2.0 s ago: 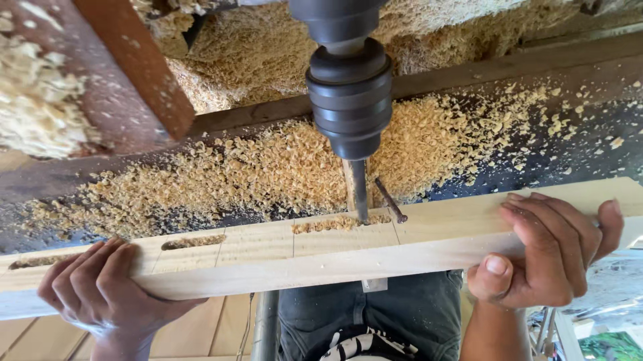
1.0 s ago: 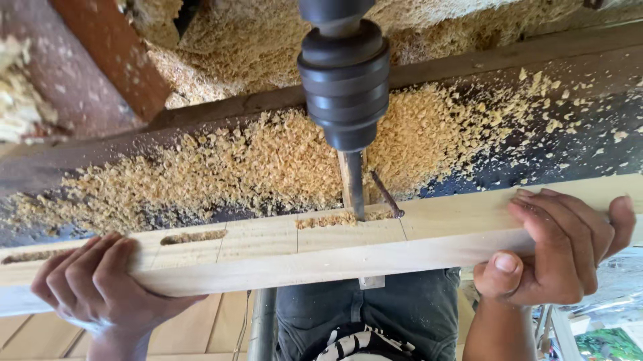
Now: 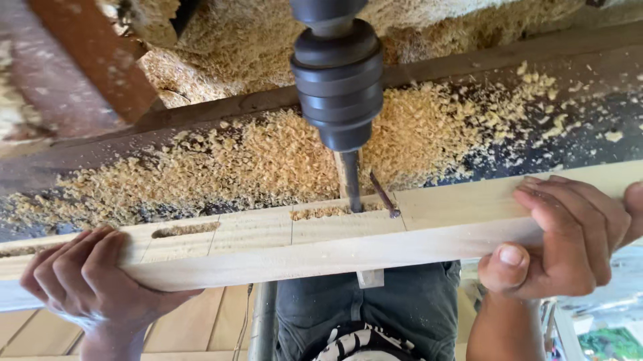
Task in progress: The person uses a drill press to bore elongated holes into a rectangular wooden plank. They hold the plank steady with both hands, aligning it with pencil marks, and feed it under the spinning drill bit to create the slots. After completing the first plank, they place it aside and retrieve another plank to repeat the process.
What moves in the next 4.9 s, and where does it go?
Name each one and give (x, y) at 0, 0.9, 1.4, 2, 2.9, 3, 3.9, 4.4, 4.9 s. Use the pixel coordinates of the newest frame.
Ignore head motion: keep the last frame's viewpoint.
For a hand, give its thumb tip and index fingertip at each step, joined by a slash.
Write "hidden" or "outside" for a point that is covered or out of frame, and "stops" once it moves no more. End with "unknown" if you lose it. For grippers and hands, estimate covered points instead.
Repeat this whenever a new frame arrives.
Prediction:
left hand: (207, 273)/(119, 245) (213, 262)/(126, 238) (222, 267)/(132, 246) (218, 269)/(126, 241) (218, 258)/(124, 238) (219, 261)/(129, 235) (232, 260)/(144, 236) (232, 261)/(147, 240) (241, 257)/(153, 238)
right hand: (516, 240)/(519, 194) (530, 242)/(533, 197) (533, 238)/(534, 196) (545, 239)/(548, 184) (554, 232)/(554, 180) (555, 231)/(557, 181) (560, 236)/(563, 184) (561, 233)/(575, 187) (558, 234)/(567, 189)

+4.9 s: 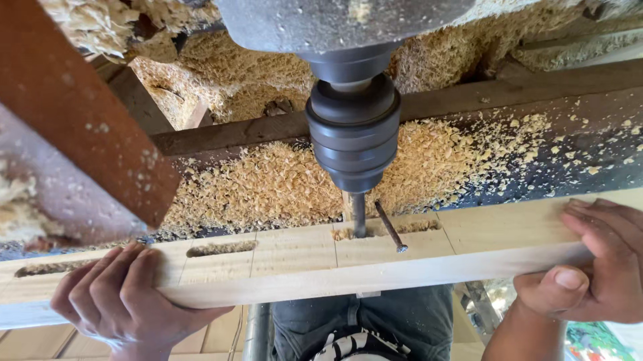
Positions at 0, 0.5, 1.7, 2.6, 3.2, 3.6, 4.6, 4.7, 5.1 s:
pale wooden plank with three slots: (321, 265) (319, 261) (324, 268) (314, 260) (324, 259) (325, 259) (318, 269) (318, 261) (296, 270)
left hand: (242, 276)/(153, 260) (242, 278)/(150, 259) (247, 278)/(158, 259) (253, 275)/(155, 259) (256, 274)/(168, 256) (238, 255)/(156, 256) (225, 282)/(137, 255) (249, 283)/(159, 256) (200, 286)/(121, 256)
right hand: (557, 261)/(566, 215) (563, 257)/(572, 211) (573, 259)/(587, 212) (598, 256)/(596, 208) (597, 259)/(594, 213) (623, 283)/(611, 226) (589, 293)/(582, 215) (624, 284)/(612, 211) (566, 296)/(557, 223)

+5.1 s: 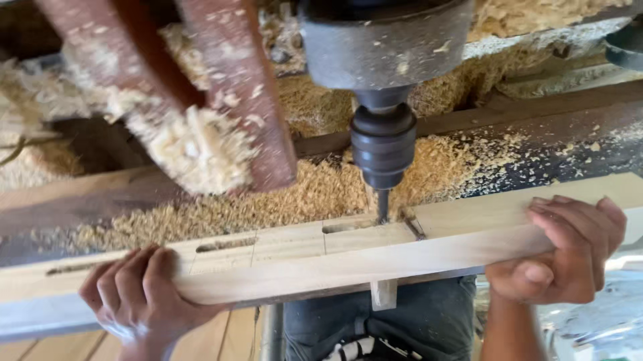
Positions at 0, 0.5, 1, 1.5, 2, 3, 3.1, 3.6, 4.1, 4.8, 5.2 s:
pale wooden plank with three slots: (321, 257) (352, 241) (337, 243) (321, 245) (340, 239) (254, 247) (222, 248) (117, 278) (123, 287) outside outside
left hand: (231, 278)/(163, 249) (249, 272)/(180, 243) (245, 277)/(176, 243) (211, 282)/(140, 250) (250, 277)/(182, 242) (274, 327)/(243, 296) (221, 348)/(199, 333) (37, 300)/(92, 246) outside/(75, 305) outside outside
right hand: (545, 265)/(536, 212) (577, 257)/(557, 207) (560, 252)/(545, 213) (511, 251)/(502, 210) (566, 241)/(557, 206) (530, 274)/(522, 267) (524, 270)/(516, 266) unknown

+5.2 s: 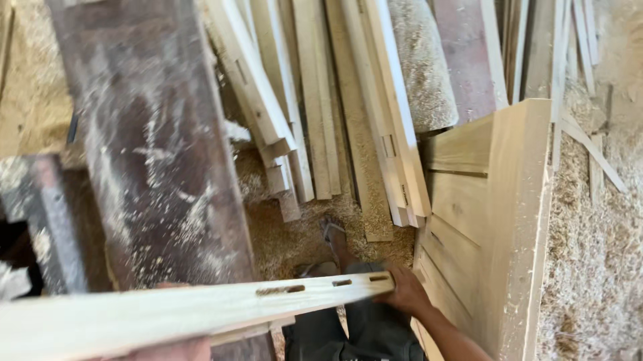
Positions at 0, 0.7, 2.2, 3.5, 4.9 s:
pale wooden plank with three slots: (191, 313) (386, 85) (448, 100) (442, 50) (442, 50)
pale wooden plank with pencil marks: (246, 70) (246, 70) (246, 70) outside outside
left hand: (121, 333)/(144, 298) (400, 52)/(387, 68) (436, 131)/(420, 136) (297, 112)/(288, 113) (336, 191)/(338, 191)
right hand: (375, 297)/(386, 265) (387, 267)/(401, 272) (404, 215)/(428, 219) (302, 80)/(329, 58) (338, 248)/(332, 222)

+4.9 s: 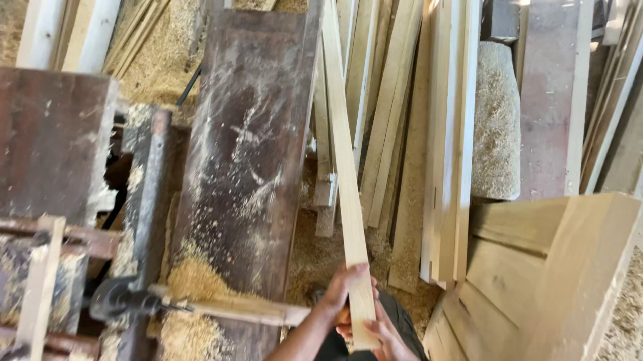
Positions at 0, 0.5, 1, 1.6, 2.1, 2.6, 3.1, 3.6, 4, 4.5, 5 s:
pale wooden plank with pencil marks: (347, 175) (328, 214) (317, 206) (319, 197) (318, 191) (315, 213) (318, 287) outside outside outside outside
left hand: (363, 268)/(364, 265) (328, 296)/(352, 302) (319, 354)/(339, 351) outside/(322, 357) outside/(333, 360) outside outside outside outside outside outside
right hand: (369, 321)/(360, 294) (379, 231)/(373, 243) (335, 178)/(330, 187) (328, 232)/(350, 236) (336, 281)/(347, 278) (340, 188)/(328, 203) (353, 249)/(353, 256) (329, 313)/(340, 310) outside (319, 295)/(338, 293) (269, 173)/(274, 158)

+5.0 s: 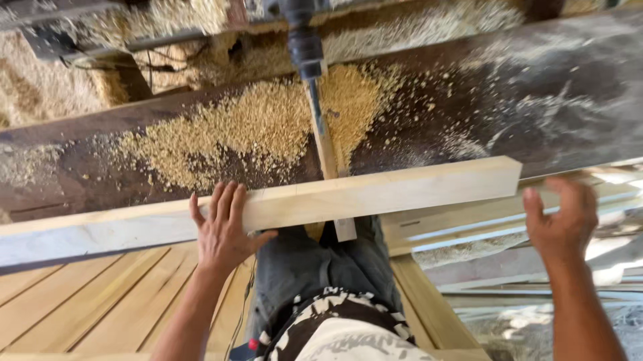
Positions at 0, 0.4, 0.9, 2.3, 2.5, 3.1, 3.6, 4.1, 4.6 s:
pale wooden plank with pencil marks: (266, 209) (297, 181) (300, 162) (299, 153) (298, 153) (296, 150) (297, 148) (297, 146) (297, 142)
left hand: (268, 232)/(235, 187) (255, 199)/(219, 175) (253, 187)/(208, 163) (254, 174)/(211, 154) (254, 174)/(210, 154) (253, 174)/(209, 155) (251, 170)/(208, 151) stops
right hand: (526, 192)/(544, 190) (439, 164)/(459, 140) (430, 137)/(440, 121) (448, 125)/(450, 112) (447, 123)/(451, 113) (446, 118)/(450, 109) (448, 116)/(452, 108) (449, 114)/(453, 107) (448, 108)/(452, 101)

